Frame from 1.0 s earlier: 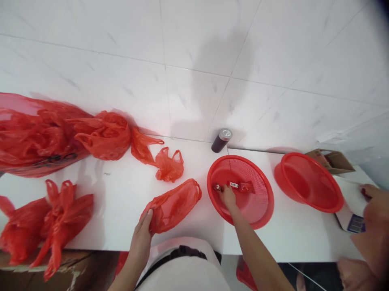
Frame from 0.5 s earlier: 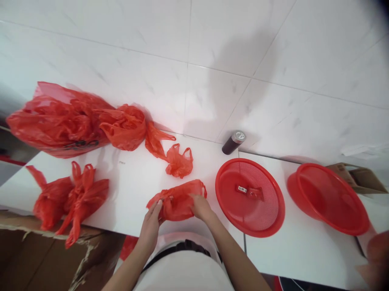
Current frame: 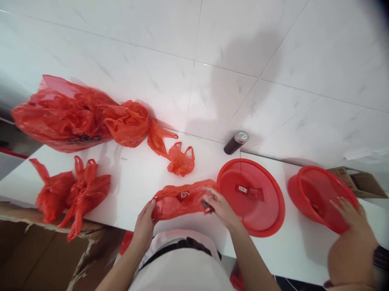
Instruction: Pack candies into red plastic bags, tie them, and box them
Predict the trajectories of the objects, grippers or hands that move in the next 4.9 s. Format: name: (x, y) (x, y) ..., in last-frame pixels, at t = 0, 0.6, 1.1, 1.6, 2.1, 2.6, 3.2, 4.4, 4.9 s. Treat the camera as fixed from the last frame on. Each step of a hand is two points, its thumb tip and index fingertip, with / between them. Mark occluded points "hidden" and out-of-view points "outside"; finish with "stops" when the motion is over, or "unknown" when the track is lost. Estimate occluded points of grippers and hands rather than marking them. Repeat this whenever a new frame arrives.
red plastic bag: (182, 200) (182, 195) (180, 197) (180, 197) (172, 199) (170, 200) (172, 201) (177, 229) (181, 225)
red and white wrapped candies: (250, 192) (250, 192) (242, 190) (239, 186) (192, 194) (175, 198) (174, 199) hidden hidden
left hand: (155, 200)/(158, 199) (157, 198)/(161, 198) (157, 202)/(158, 201) (156, 201)/(158, 200) (150, 203)/(153, 200) (149, 206)/(151, 204) (144, 219)/(146, 220) (197, 242)/(204, 242) (186, 231)/(192, 239)
right hand: (205, 195)/(203, 189) (228, 179)/(227, 175) (241, 190)/(242, 189) (237, 185)/(236, 185) (195, 193)/(192, 192) (183, 195)/(181, 191) (199, 183)/(202, 177) (183, 250)/(176, 236) (192, 237)/(187, 231)

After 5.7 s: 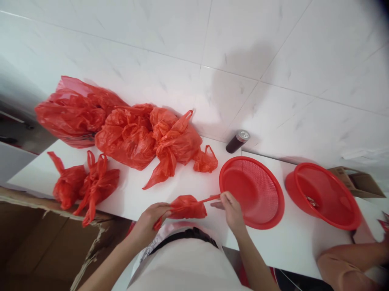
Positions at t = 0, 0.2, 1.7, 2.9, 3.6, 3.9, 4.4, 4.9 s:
red plastic bag: (187, 208) (187, 203) (169, 207) (53, 174) stops
red bag stuffed with plastic bags: (126, 137) (126, 137) (126, 137) (130, 137) (148, 157) (147, 163) (152, 159) (160, 178)
bundle of crumpled red plastic bags: (175, 137) (175, 137) (175, 137) (168, 130) (181, 138) stops
left hand: (169, 215)/(177, 213) (163, 225)/(170, 227) (152, 209)/(157, 207) (138, 148)/(129, 133) (143, 171)/(146, 163) (117, 143)/(112, 137) (128, 147)/(130, 146) (151, 170)/(147, 159)
right hand: (221, 194)/(219, 202) (226, 191)/(223, 196) (210, 200)/(210, 201) (155, 145)/(152, 124) (149, 132)/(148, 124) (159, 136)/(163, 127) (167, 135)/(166, 130) (167, 162)/(159, 161)

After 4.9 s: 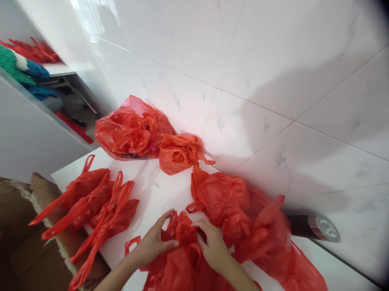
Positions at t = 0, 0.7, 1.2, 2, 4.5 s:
red bag stuffed with plastic bags: (182, 257) outside outside outside (231, 201)
loose bunch of red plastic bags: (267, 230) (267, 230) (267, 230) (267, 230) outside
left hand: (177, 243)/(175, 212) (174, 270)/(178, 250) (191, 284)/(194, 271) outside (235, 252)/(237, 244)
right hand: (200, 235)/(190, 228) outside outside/(196, 286) (196, 268)/(191, 260) outside

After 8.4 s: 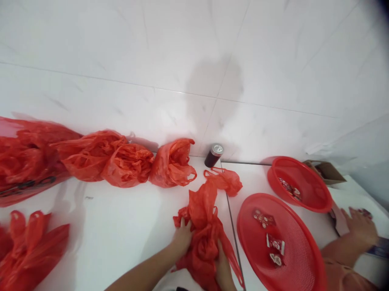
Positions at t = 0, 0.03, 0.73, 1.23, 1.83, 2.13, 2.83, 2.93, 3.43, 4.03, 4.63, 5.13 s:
red plastic bag: hidden hidden hidden (190, 194) (187, 245) (180, 252) (169, 286) (174, 281) (168, 258) (178, 260) (170, 253) (166, 254)
loose bunch of red plastic bags: (204, 234) (205, 235) (210, 199) (201, 169) (201, 176) stops
red plastic colander basket: (280, 244) (280, 244) (280, 244) (280, 244) (280, 244) (280, 244) (280, 244) (280, 244) (280, 244) (280, 244) (245, 232) (242, 234)
handful of red wrapped candies: (272, 237) (272, 237) (272, 237) (272, 237) (272, 237) (272, 237) (272, 237) (272, 237) (272, 237) (272, 237) (272, 237) (232, 234)
left hand: (191, 241)/(199, 230) (192, 235)/(200, 227) (187, 230)/(188, 207) (178, 246)/(178, 226) (174, 231)/(176, 217) (131, 235)/(137, 235) (172, 265)/(173, 263) (168, 259)/(168, 264) (145, 246)/(151, 251) (145, 257)/(150, 261) (153, 276)/(151, 226) (134, 290)/(145, 245)

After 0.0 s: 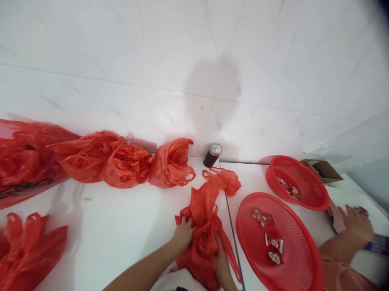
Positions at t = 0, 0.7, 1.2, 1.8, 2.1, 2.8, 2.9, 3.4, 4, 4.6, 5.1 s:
red plastic bag: hidden hidden (189, 194) (186, 245) (179, 252) (168, 286) (173, 280) (167, 257) (177, 259) (169, 253) (165, 253)
loose bunch of red plastic bags: (204, 234) (209, 198) (200, 169) (200, 176) stops
red plastic colander basket: (278, 242) (278, 242) (278, 242) (278, 242) (278, 242) (278, 242) (278, 242) (278, 242) (278, 242) (244, 231) (241, 233)
handful of red wrapped candies: (270, 236) (270, 236) (270, 236) (270, 236) (270, 236) (270, 236) (270, 236) (270, 236) (270, 236) (270, 236) (231, 233)
left hand: (191, 235)/(199, 227) (186, 230)/(187, 207) (177, 246)/(177, 226) (173, 231)/(175, 217) (129, 236)/(136, 236) (171, 265)/(172, 262) (167, 259)/(167, 264) (144, 247)/(150, 251) (144, 258)/(149, 261) (152, 276)/(150, 226) (132, 290)/(144, 245)

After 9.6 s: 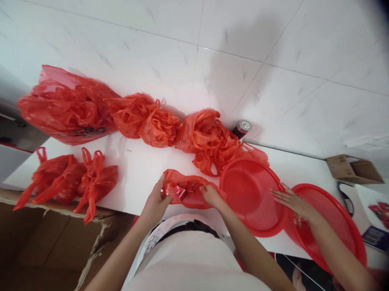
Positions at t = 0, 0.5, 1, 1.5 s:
red plastic bag: (190, 191) (190, 195) (186, 198) (185, 194)
handful of red wrapped candies: (181, 192) (181, 193) (178, 197) (172, 195)
left hand: (172, 194)/(164, 174) (162, 195)/(160, 197) (157, 200)/(158, 201) (150, 195)/(153, 191)

